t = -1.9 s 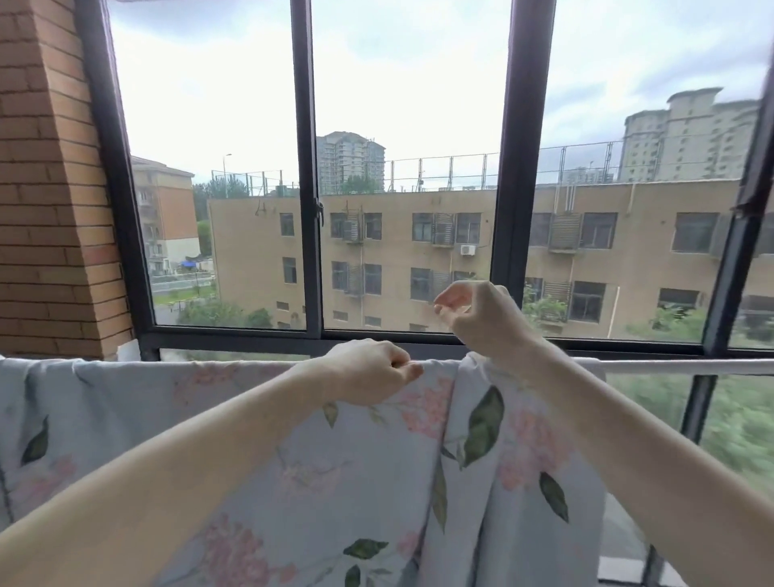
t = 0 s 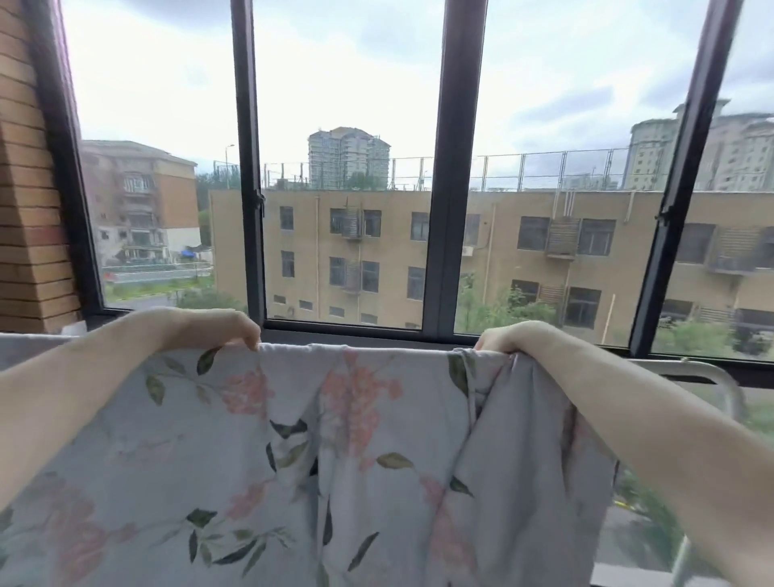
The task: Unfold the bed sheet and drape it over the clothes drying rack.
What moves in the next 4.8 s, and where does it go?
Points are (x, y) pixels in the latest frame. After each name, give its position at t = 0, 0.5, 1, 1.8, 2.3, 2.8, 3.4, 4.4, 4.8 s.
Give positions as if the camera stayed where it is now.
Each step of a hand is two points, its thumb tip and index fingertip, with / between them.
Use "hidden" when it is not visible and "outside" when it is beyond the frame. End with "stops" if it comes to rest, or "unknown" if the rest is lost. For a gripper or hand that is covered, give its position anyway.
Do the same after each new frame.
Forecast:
floral bed sheet: (290, 478) (339, 493) (352, 498) (459, 485) (505, 488) (514, 527) (473, 562) (271, 490) (271, 490)
left hand: (258, 349)/(253, 354) (455, 354)/(433, 373) (455, 350)/(426, 372) (445, 362)/(432, 370) unknown

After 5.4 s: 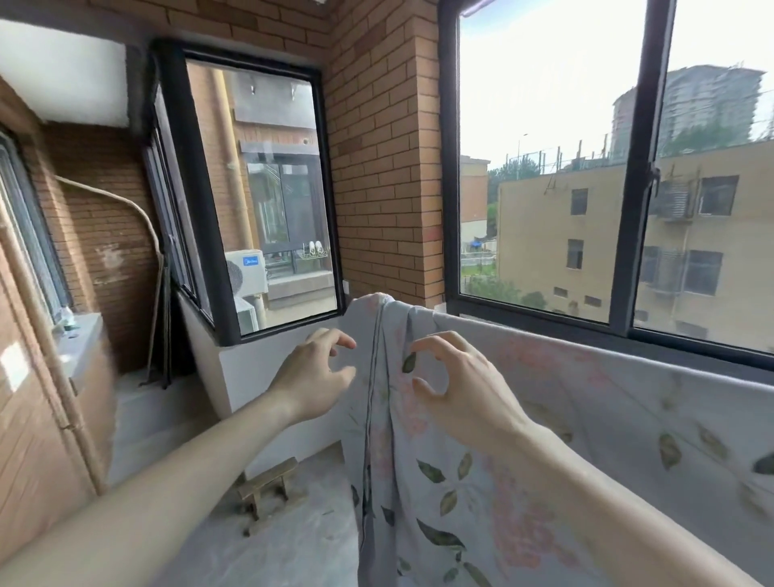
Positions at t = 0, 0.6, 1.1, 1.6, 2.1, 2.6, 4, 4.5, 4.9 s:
floral bed sheet: (556, 496) (556, 496) (403, 379) (378, 372) (390, 398) (333, 382) (322, 381) (321, 369) (336, 355)
left hand: (351, 360)/(354, 342) (352, 293)/(358, 284) (363, 296)/(365, 296) (353, 242)/(359, 240) (382, 308)/(380, 310) (328, 348)/(330, 349) (347, 333)/(341, 333) (358, 288)/(350, 292) (380, 243)/(379, 247)
right hand: (415, 372)/(409, 343) (386, 303)/(386, 283) (397, 290)/(412, 317) (405, 293)/(420, 317) (417, 310)/(415, 320) (391, 292)/(392, 302) (371, 287)/(373, 309) (387, 286)/(380, 305) (418, 227)/(427, 240)

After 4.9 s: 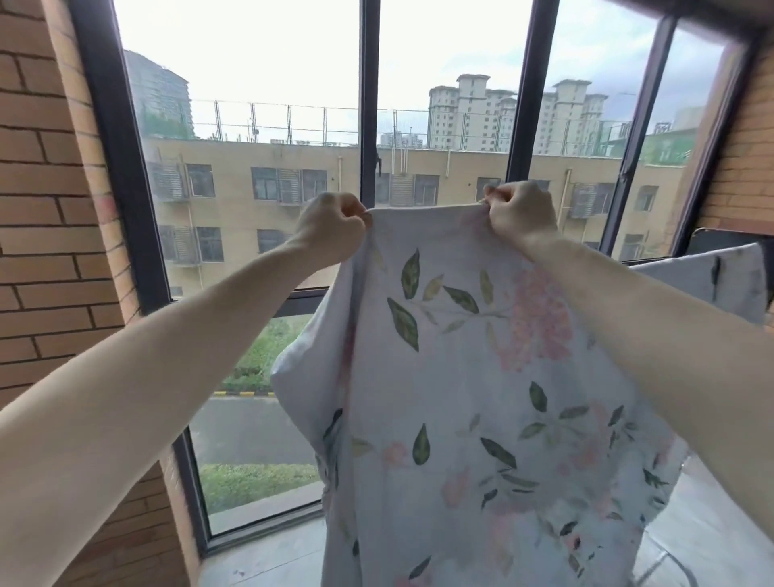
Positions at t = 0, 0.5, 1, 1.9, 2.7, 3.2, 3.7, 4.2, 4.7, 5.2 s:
floral bed sheet: (508, 405) (506, 400) (485, 439) (513, 472) (509, 433) (520, 423) (574, 358) stops
left hand: (360, 220)/(369, 225) (350, 254)/(359, 256) (424, 285)/(420, 301) (368, 332)/(380, 331) (337, 310)/(335, 315) (451, 315)/(452, 295) (550, 294)/(547, 262) (730, 314)/(717, 280) outside outside
right hand: (487, 191)/(480, 209) (451, 207)/(449, 216) (422, 270)/(430, 280) (473, 287)/(475, 294) (426, 293)/(431, 295) (455, 257)/(447, 259) (625, 314)/(614, 296) outside outside outside

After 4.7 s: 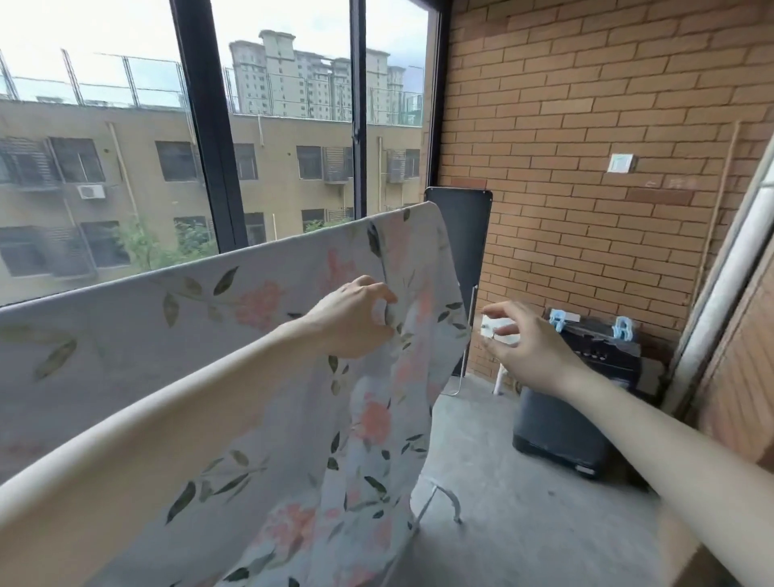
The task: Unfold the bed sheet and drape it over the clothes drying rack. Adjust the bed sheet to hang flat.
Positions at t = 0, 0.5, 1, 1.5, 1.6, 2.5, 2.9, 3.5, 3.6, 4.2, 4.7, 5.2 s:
floral bed sheet: (266, 424) (266, 424) (266, 424) (266, 424) (266, 424) (448, 252) (470, 249) (499, 250) (501, 256) (496, 258) (510, 239) (525, 244)
white metal drying rack: (421, 514) (421, 514) hidden hidden hidden hidden (546, 221) (551, 229) (548, 234) (518, 253) (524, 251) (609, 257)
left hand: (391, 326)/(395, 295) (446, 297)/(447, 276) (474, 258)/(471, 244) (439, 234)/(434, 220) (426, 227)/(422, 210) (413, 201)/(375, 223) (419, 203)/(408, 215) (443, 218)/(438, 224) (445, 222)/(436, 230) (456, 216)/(441, 235) (513, 217)/(508, 223) (517, 263)/(513, 268)
right hand: (486, 337)/(480, 315) (487, 307)/(486, 286) (516, 263)/(511, 247) (472, 229)/(466, 213) (458, 222)/(454, 206) (452, 200)/(438, 215) (465, 204)/(459, 219) (509, 210)/(505, 221) (508, 215)/(504, 226) (515, 248)/(516, 249) (514, 246)/(510, 251) (509, 236)/(506, 247)

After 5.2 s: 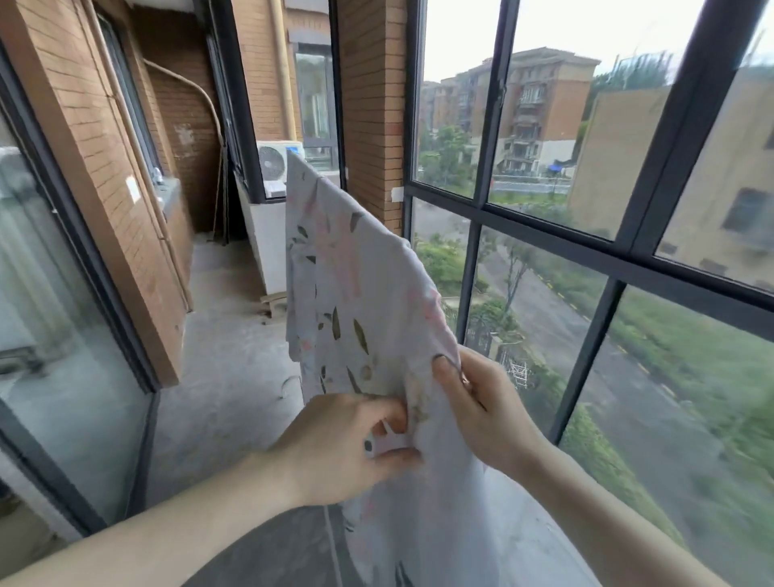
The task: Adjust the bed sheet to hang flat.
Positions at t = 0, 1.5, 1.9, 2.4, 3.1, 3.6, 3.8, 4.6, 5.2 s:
floral bed sheet: (363, 351) (354, 367) (325, 359) (332, 363) (333, 372) (318, 389) (318, 377) (357, 354) (356, 367)
left hand: (426, 456)/(408, 431) outside/(379, 544) (353, 397)/(357, 391) (374, 270)/(408, 256) (374, 312)/(410, 252) (372, 358)/(418, 300) (361, 369)/(415, 326) (322, 572)/(374, 579) (342, 436)/(355, 407)
right hand: (437, 357)/(450, 393) (425, 501)/(417, 513) (434, 358)/(423, 374) (411, 411)/(416, 388) (421, 412)/(424, 406) (419, 411)/(425, 420) (438, 456)/(435, 457) outside/(492, 586) (500, 586)/(477, 552)

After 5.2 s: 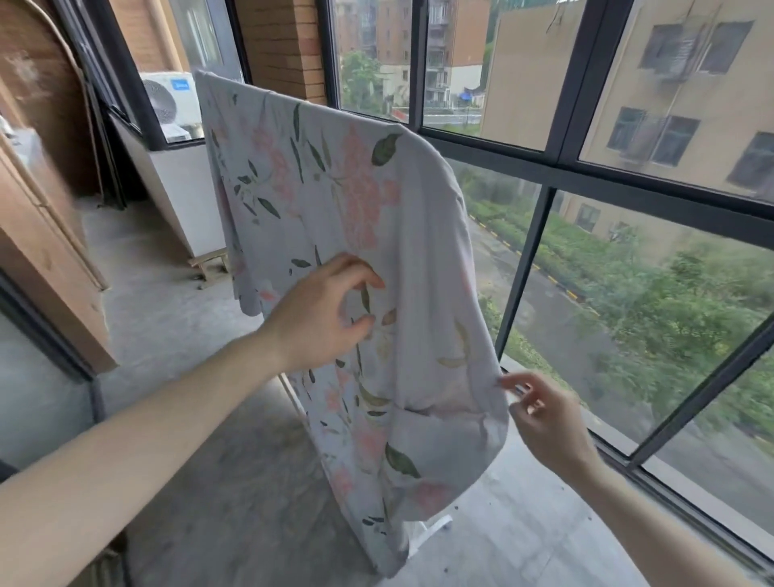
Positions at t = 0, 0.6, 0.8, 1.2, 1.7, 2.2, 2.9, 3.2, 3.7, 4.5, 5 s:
floral bed sheet: (345, 284) (383, 250) (400, 265) (389, 276) (372, 264) (375, 259) (368, 262) (362, 264) (355, 267) (311, 295) (307, 293)
left hand: (376, 322)/(383, 295) (475, 291)/(500, 270) (504, 328)/(511, 310) (484, 351)/(478, 325) (459, 338)/(463, 337) (467, 360)/(469, 355) (468, 394)/(471, 380) (461, 390)/(467, 378) (446, 304)/(414, 340) (411, 363)/(412, 379) (431, 359)/(437, 370)
right hand: (514, 412)/(497, 390) (466, 331)/(464, 330) (498, 316)/(498, 313) (498, 312)/(493, 306) (459, 303)/(450, 305) (392, 276)/(385, 310) (406, 320)/(427, 312) (410, 320)/(423, 317) (420, 324)/(423, 329) (373, 302)/(363, 316) (345, 285)/(340, 303)

